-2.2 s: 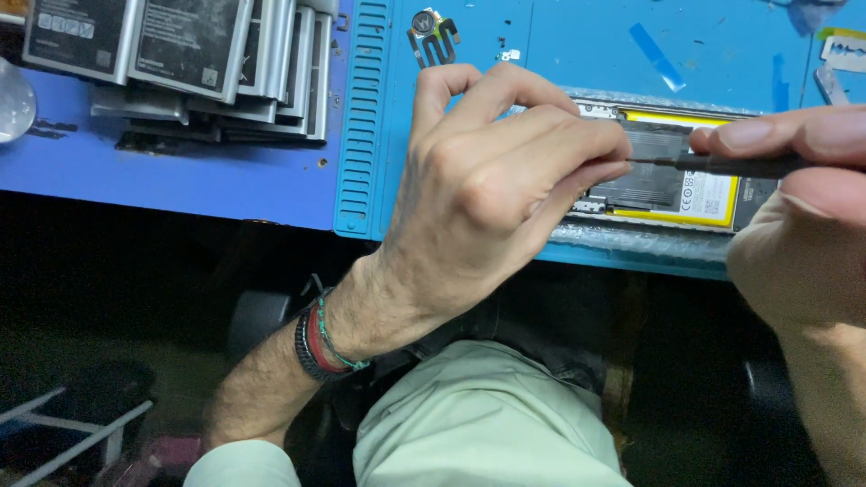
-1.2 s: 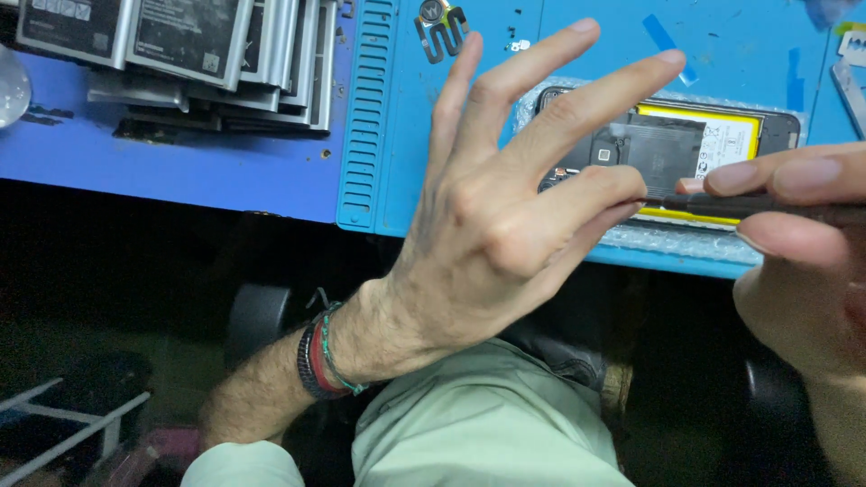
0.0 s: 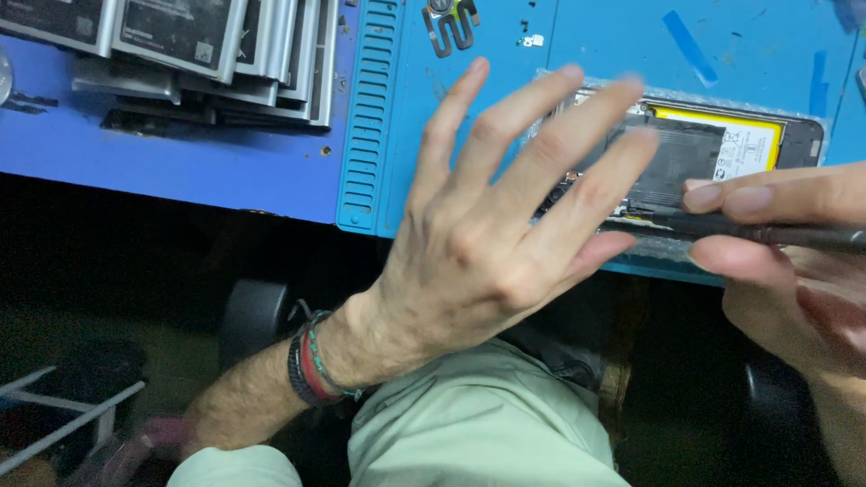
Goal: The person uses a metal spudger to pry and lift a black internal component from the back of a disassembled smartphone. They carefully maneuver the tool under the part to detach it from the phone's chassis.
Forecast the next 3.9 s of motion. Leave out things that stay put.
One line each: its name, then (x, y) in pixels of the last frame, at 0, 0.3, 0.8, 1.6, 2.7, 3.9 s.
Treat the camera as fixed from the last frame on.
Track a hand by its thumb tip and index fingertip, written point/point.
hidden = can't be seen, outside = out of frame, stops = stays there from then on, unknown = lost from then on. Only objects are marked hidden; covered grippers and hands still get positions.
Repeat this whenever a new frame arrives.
thin dark precision screwdriver: (758, 233) (753, 233) (749, 222) (754, 204) (750, 218) (758, 223)
left hand: (638, 208)/(643, 135) (614, 226)/(617, 173) (592, 221)/(601, 221) (593, 240)/(608, 213) (568, 235)/(561, 239) (584, 234)/(589, 210)
right hand: (721, 241)/(744, 198) (792, 231)/(754, 208) (746, 245)/(708, 171) (787, 194)/(734, 168) (806, 231)/(733, 201) (743, 223)/(756, 206)

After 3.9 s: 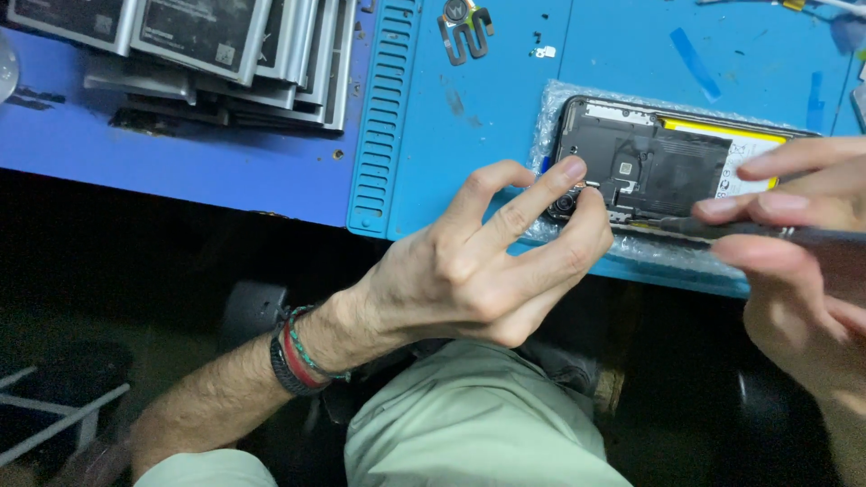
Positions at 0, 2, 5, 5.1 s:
thin dark precision screwdriver: (755, 231) (817, 272) hidden hidden
left hand: (592, 240)/(596, 217) (573, 271)/(560, 205) unknown
right hand: (741, 232)/(754, 215) (741, 252)/(703, 193) unknown

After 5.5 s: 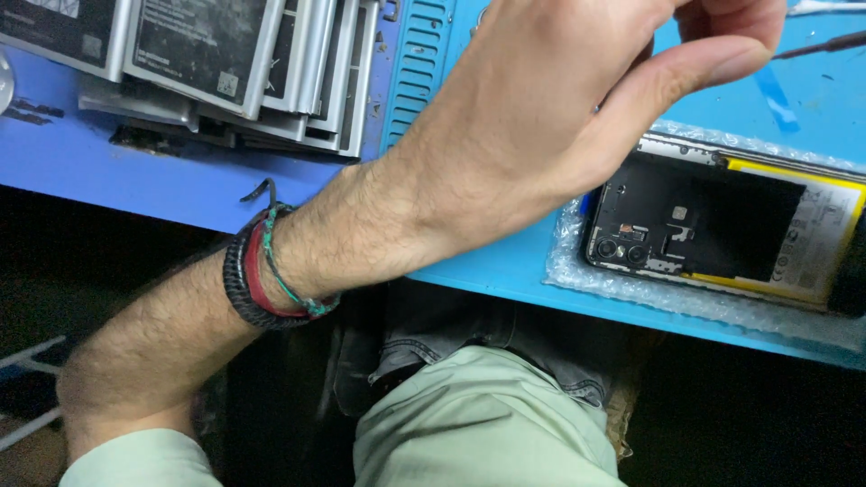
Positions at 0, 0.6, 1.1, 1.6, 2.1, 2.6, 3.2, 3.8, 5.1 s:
thin dark precision screwdriver: hidden (764, 181) (765, 219) (760, 169) (749, 161) (747, 169) (740, 164) (751, 171) (700, 262)
left hand: (723, 102)/(701, 94) (634, 134)/(587, 187) (598, 152)/(600, 191) (725, 356)/(762, 331) (756, 316)/(794, 261) (756, 301)/(788, 256) (753, 305)/(799, 262) (741, 298)/(780, 258) (523, 290)/(560, 253)

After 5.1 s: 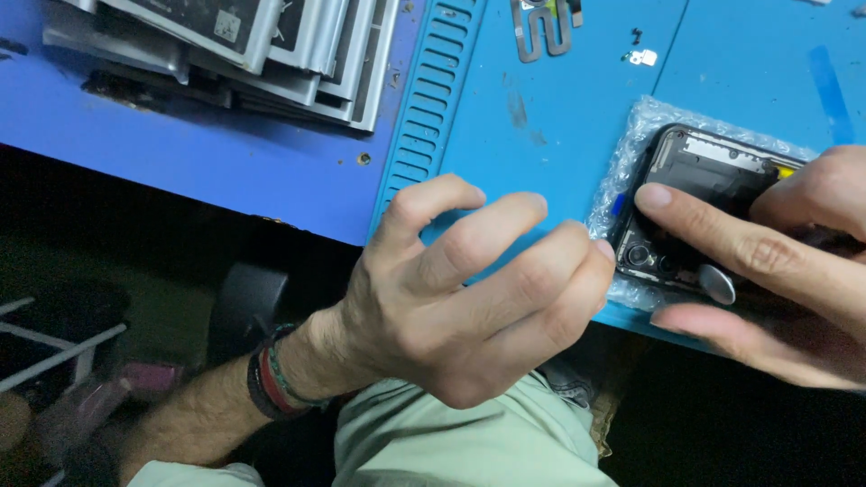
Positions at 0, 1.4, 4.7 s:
thin dark precision screwdriver: (728, 275) (727, 264) outside
left hand: (561, 298)/(595, 257) (580, 265)/(578, 247) (794, 105)/(764, 108)
right hand: (680, 326)/(655, 184) (684, 296)/(666, 177) outside

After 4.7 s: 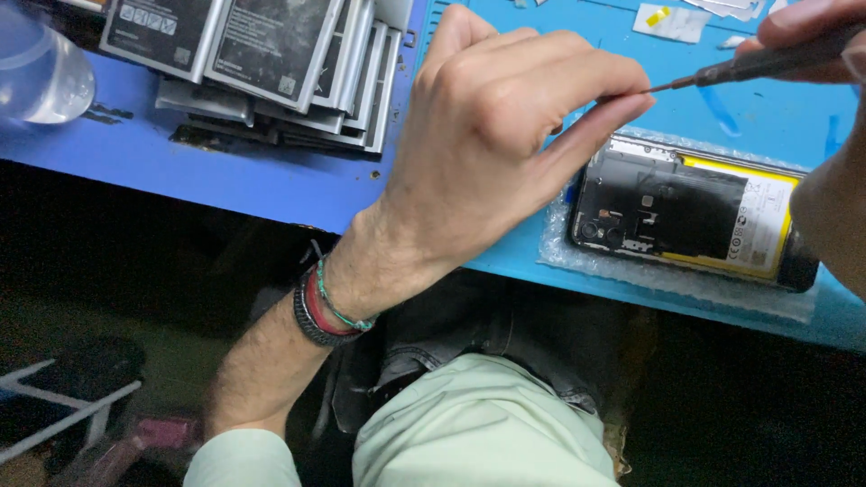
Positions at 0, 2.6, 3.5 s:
thin dark precision screwdriver: (765, 64) (794, 115) (737, 109)
left hand: (647, 95)/(632, 99) (704, 104)/(648, 110) (628, 131)/(613, 128)
right hand: outside/(789, 36) (787, 143)/(813, 71) (757, 93)/(752, 108)

